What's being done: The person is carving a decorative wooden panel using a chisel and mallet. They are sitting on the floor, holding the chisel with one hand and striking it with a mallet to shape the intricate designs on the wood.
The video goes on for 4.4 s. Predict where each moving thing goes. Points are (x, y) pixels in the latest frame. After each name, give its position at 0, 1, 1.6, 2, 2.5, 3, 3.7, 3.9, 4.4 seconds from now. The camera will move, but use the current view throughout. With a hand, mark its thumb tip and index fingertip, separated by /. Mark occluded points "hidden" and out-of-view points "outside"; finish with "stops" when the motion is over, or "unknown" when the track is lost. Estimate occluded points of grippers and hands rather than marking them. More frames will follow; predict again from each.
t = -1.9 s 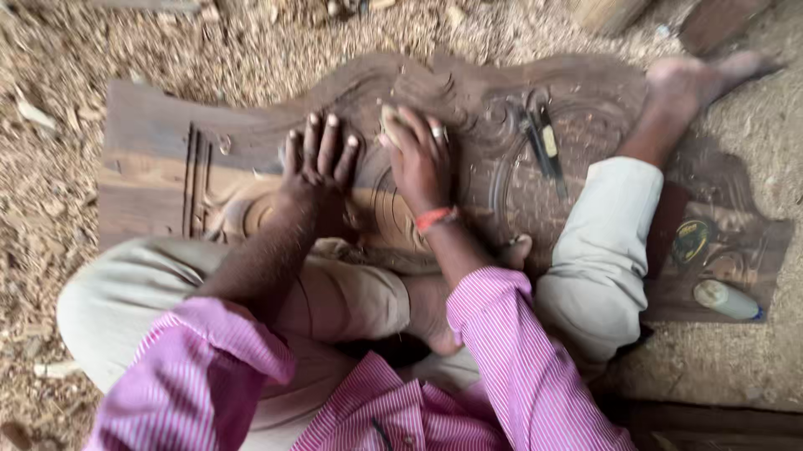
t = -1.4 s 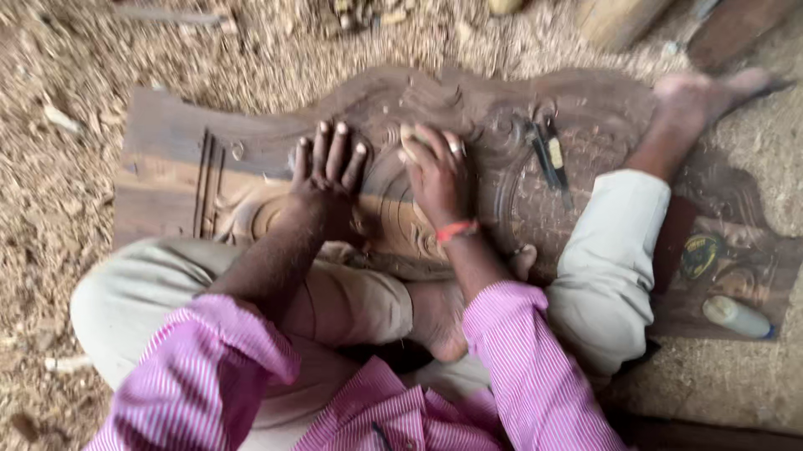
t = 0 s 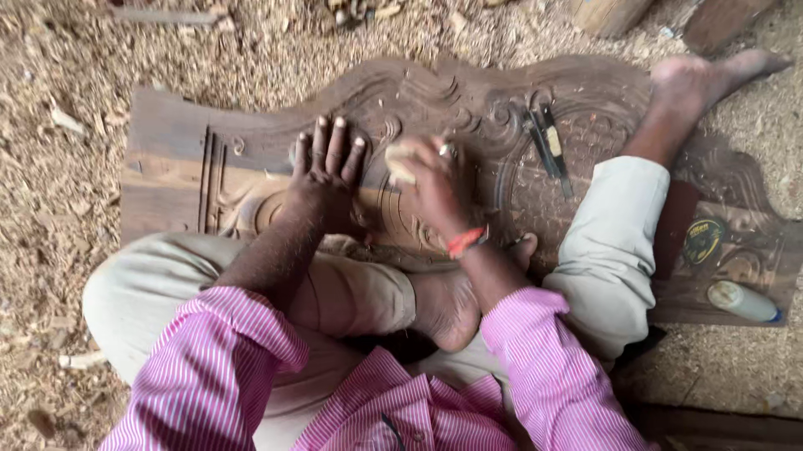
small folded sandpaper pad: (399, 163) (379, 183) (411, 168) (407, 187) (397, 204) (400, 199) (394, 210) (392, 228) (386, 198)
left hand: (371, 243)/(357, 139) (366, 243)/(355, 140) (370, 241)/(357, 139) (371, 242)/(358, 139) (371, 233)/(359, 132) (373, 235)/(360, 138) (357, 248)/(360, 137) stops
right hand: (397, 177)/(390, 157) (401, 194)/(381, 187) (429, 172)/(420, 153) (402, 182)/(409, 172) (392, 202)/(397, 191) (400, 204)/(399, 191) (389, 217)/(393, 201) (388, 229)/(389, 210) (390, 207)/(391, 188)

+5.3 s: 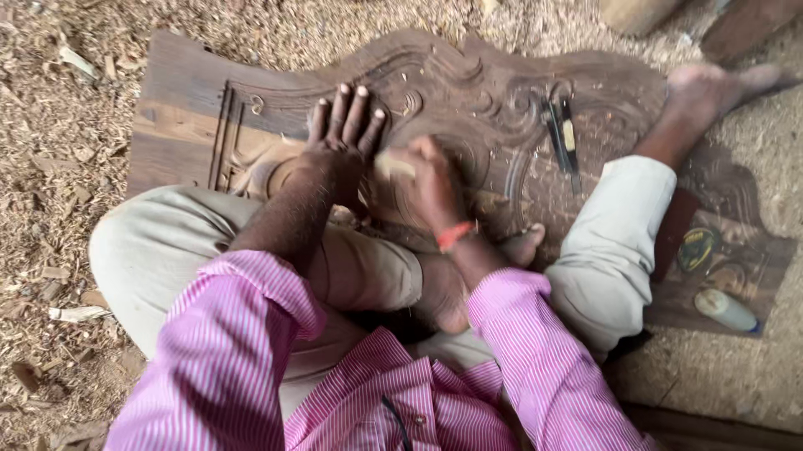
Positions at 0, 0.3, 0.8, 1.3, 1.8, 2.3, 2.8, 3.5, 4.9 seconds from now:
small folded sandpaper pad: (395, 165) (392, 159) (386, 179) (398, 183) (424, 135) (400, 159) (425, 133) (487, 161) (414, 141)
right hand: (390, 170)/(398, 167) (396, 170)/(394, 155) (395, 188)/(393, 183) (400, 198)/(392, 192) (420, 145)/(424, 129) (403, 169)/(404, 150) (426, 147)/(431, 130) (482, 163)/(488, 143) (429, 155)/(413, 137)

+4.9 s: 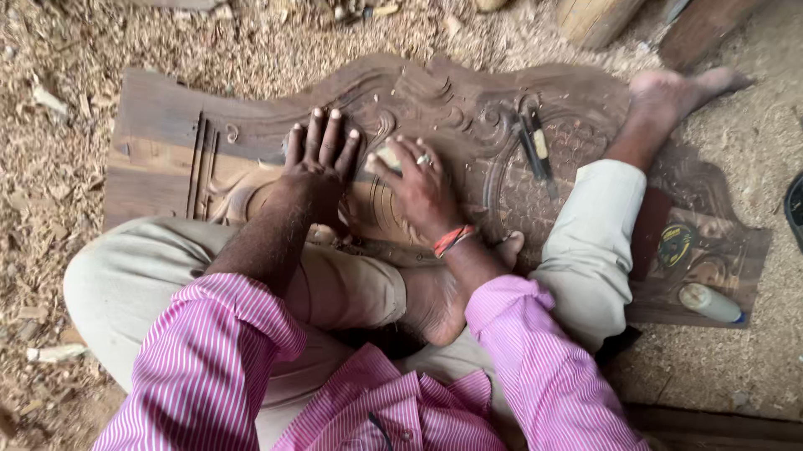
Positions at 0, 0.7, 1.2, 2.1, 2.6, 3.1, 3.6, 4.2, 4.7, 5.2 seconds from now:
small folded sandpaper pad: (386, 158) (389, 159) (375, 185) (393, 223) (404, 233) (402, 220) (401, 217) (431, 184) (436, 183) (412, 196)
right hand: (401, 171)/(385, 154) (403, 172)/(381, 157) (392, 193)/(369, 170) (389, 223)/(396, 211) (396, 229)/(402, 220) (393, 223)/(398, 215) (393, 221)/(400, 211) (423, 188)/(436, 173) (439, 182)/(442, 165) (412, 188)/(415, 185)

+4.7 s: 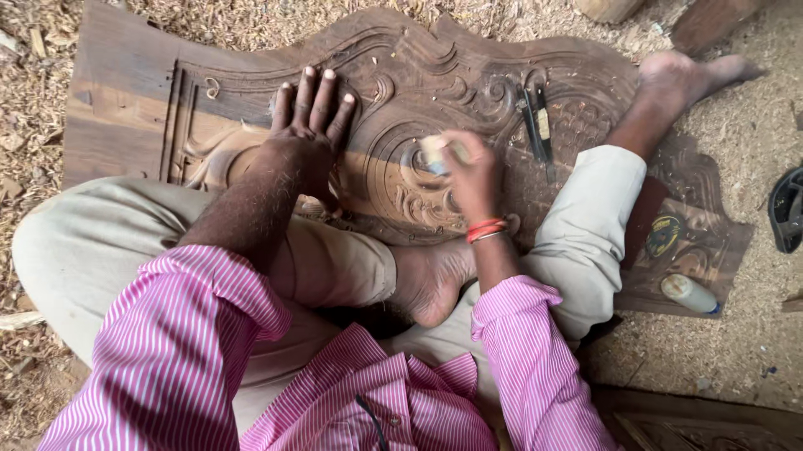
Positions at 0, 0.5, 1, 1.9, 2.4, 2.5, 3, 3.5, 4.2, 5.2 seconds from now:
small folded sandpaper pad: (435, 152) (410, 163) (421, 143) (411, 165) (436, 179) (432, 175) (418, 163) (441, 176) (418, 171) (445, 190)
right hand: (439, 151)/(443, 133) (411, 155)/(414, 152) (424, 134)/(426, 132) (412, 151)/(417, 140) (424, 192)/(432, 160) (420, 190)/(430, 159) (424, 187)/(416, 159) (440, 195)/(430, 171) (416, 185)/(412, 160) (438, 199)/(432, 174)

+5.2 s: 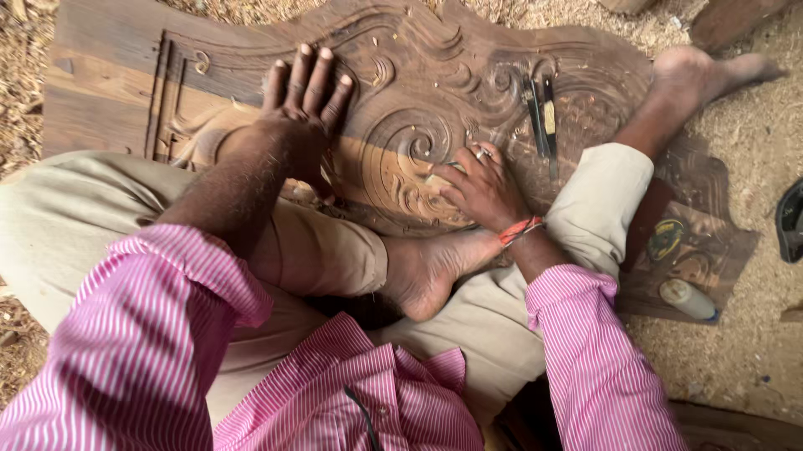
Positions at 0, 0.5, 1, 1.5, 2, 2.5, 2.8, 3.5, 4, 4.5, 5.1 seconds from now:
small folded sandpaper pad: (439, 182) (421, 166) (409, 155) (423, 159) (425, 180) (395, 156) (401, 156) (407, 177) (419, 178) (428, 184) (449, 155)
left hand: (326, 201)/(342, 71) (328, 203)/(340, 72) (332, 199)/(341, 67) (329, 201)/(341, 69) (322, 200)/(337, 72) (329, 197)/(340, 64) (326, 194)/(340, 64) (321, 196)/(335, 66) (322, 197)/(333, 67) (421, 201)/(409, 163) (415, 129)/(419, 114)
right hand: (432, 190)/(426, 164) (418, 181)/(412, 155) (406, 170)/(400, 143) (417, 170)/(413, 140) (423, 188)/(419, 165) (396, 163)/(402, 142) (400, 163)/(406, 143) (407, 180)/(409, 160) (418, 185)/(414, 166) (447, 183)/(430, 179) (463, 159)/(471, 141)

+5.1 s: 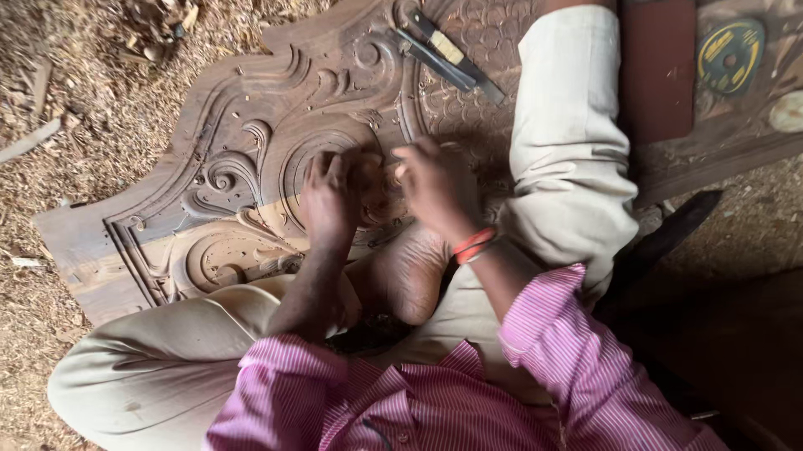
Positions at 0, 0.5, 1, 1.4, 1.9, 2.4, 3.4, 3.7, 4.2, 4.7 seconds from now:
small folded sandpaper pad: (391, 172) (390, 142) (382, 161) (373, 166) (376, 179) (376, 157) (377, 170) hidden hidden hidden
left hand: (354, 168)/(348, 154) (366, 143)/(353, 132) (378, 158)/(373, 137) (354, 184)/(374, 142) (364, 191)/(376, 154) (360, 185)/(371, 147) (370, 187)/(376, 157) (373, 192)/(379, 156) (378, 180)/(377, 148) (376, 165)/(366, 137)
right hand: (409, 165)/(404, 146) (410, 140)/(405, 122) (386, 191)/(392, 153) (381, 196)/(386, 154) (385, 206)/(385, 163) (389, 196)/(388, 162) (395, 206)/(396, 182) (391, 206)/(391, 177) (394, 195)/(386, 157) (393, 180)/(377, 142)

